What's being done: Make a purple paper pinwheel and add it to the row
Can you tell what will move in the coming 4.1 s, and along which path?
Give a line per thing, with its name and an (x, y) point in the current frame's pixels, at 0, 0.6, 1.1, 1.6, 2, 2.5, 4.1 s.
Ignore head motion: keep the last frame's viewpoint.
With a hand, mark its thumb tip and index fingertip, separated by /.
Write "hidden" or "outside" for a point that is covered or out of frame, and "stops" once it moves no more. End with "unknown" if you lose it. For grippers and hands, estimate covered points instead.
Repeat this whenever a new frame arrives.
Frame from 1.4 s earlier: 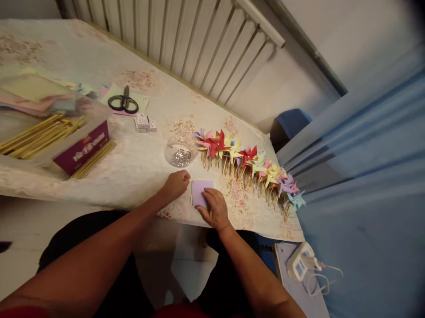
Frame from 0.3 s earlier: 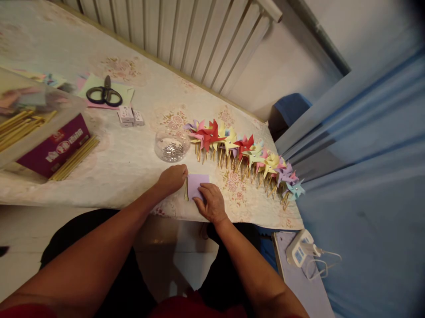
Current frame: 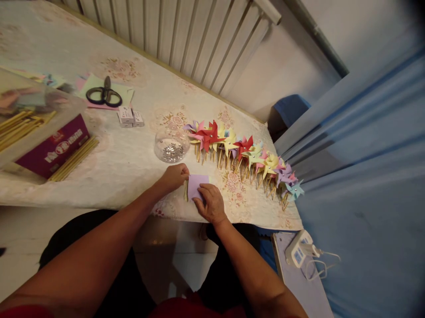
left hand: (187, 176)/(187, 177) (191, 177)/(190, 174) (191, 177)/(190, 176) (191, 177)/(193, 177) (191, 176)/(191, 180) (190, 178)/(190, 179) (191, 168)/(190, 178)

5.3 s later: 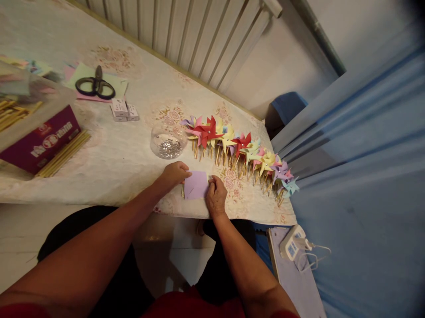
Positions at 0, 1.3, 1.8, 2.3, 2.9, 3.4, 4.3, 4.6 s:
purple paper square: (196, 185) (198, 185) (209, 179) (221, 180) (202, 166) (200, 164) (199, 158) (202, 160)
left hand: (190, 174)/(189, 172) (190, 177)/(194, 169) (195, 170)/(195, 165) (190, 159)/(189, 163) (202, 166)/(204, 165) (200, 164)/(201, 160) (199, 159)/(201, 152) (200, 160)/(204, 155)
right hand: (213, 183)/(210, 177) (211, 183)/(215, 175) (222, 182)/(226, 177) (229, 181)/(232, 175) (212, 163)/(213, 161) (221, 166)/(220, 164) (202, 175)/(196, 170) (199, 174)/(193, 170)

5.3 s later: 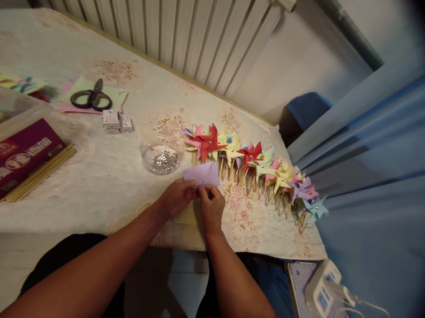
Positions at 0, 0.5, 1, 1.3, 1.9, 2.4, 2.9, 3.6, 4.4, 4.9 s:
purple paper square: (202, 178) (203, 178) (201, 178) (200, 178) (202, 185) (205, 188) (206, 189) (199, 185) stops
left hand: (199, 182)/(202, 178) (205, 188)/(206, 181) unknown
right hand: (201, 188)/(199, 191) (203, 188)/(200, 192) (202, 188)/(200, 192) (203, 188)/(200, 191) (213, 184)/(214, 182) (205, 189)/(205, 187) (205, 188)/(204, 187) (218, 186)/(222, 180) (208, 199)/(199, 196) (204, 202)/(196, 201)

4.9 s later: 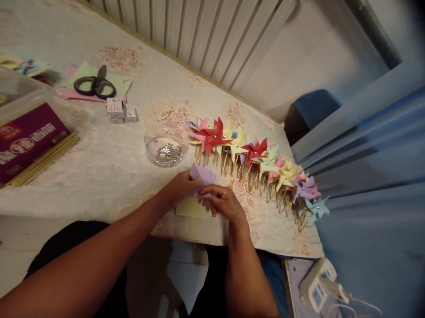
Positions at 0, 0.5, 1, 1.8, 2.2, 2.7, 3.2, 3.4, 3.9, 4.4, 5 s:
purple paper square: (203, 178) (203, 175) (202, 175) (203, 175) (203, 175) (203, 174) (207, 180) (209, 181) (208, 183) (210, 190) (208, 194)
left hand: (205, 185)/(207, 184) (207, 180)/(206, 180) (206, 181)/(207, 179) (205, 181)/(205, 179) (205, 181)/(205, 179) (205, 181)/(206, 179) (209, 184)/(210, 182) (209, 187)/(210, 185) (207, 191)/(208, 189) (205, 196)/(206, 195) (204, 199)/(206, 200)
right hand: (206, 196)/(199, 195) (205, 185)/(204, 189) (205, 183)/(207, 188) (206, 185)/(208, 189) (205, 185)/(207, 189) (206, 182)/(208, 187) (215, 183)/(212, 180) (211, 186)/(211, 181) (206, 188)/(207, 186) (216, 186)/(213, 187) (208, 199)/(205, 200)

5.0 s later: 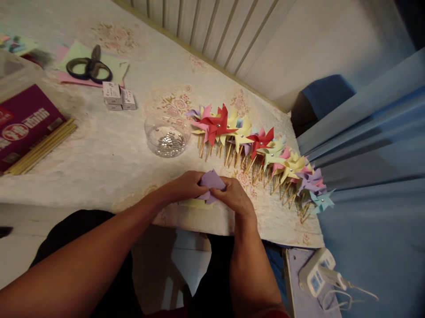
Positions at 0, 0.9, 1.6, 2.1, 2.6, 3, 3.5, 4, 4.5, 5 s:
purple paper square: (211, 185) (212, 173) (206, 171) (204, 168) (207, 173) (206, 171) (206, 167) stops
left hand: (206, 190)/(209, 191) (214, 175)/(214, 171) (207, 171)/(209, 167) (205, 169)/(206, 165) (211, 176)/(210, 177) (209, 174)/(210, 173) (208, 172)/(207, 172) stops
right hand: (211, 190)/(208, 191) (212, 174)/(211, 172) (216, 172)/(215, 169) (216, 180)/(212, 176) (208, 190)/(200, 184) (208, 185)/(203, 183) (209, 175)/(208, 181) (208, 173)/(210, 178) stops

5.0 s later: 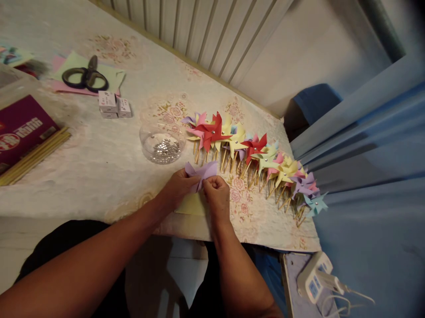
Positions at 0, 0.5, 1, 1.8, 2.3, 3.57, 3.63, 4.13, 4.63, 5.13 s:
purple paper square: (201, 174) (202, 174) (203, 177) (206, 182) (206, 185) (204, 177) (204, 177) (203, 176) (203, 176) (195, 169)
left hand: (204, 178)/(204, 176) (205, 179)/(204, 177) (205, 180)/(206, 177) (207, 187)/(209, 184) (208, 189)/(210, 186) (206, 181)/(202, 183) (206, 181)/(202, 183) (204, 179)/(199, 181) (204, 178)/(201, 178) (197, 170)/(193, 169)
right hand: (204, 181)/(207, 186) (203, 181)/(206, 186) (220, 175)/(218, 182) (207, 185)/(207, 180) (205, 187)/(204, 182) (205, 178)/(206, 174) (205, 178)/(205, 174) (204, 178)/(206, 172) (204, 177)/(203, 171) (206, 180)/(207, 185)

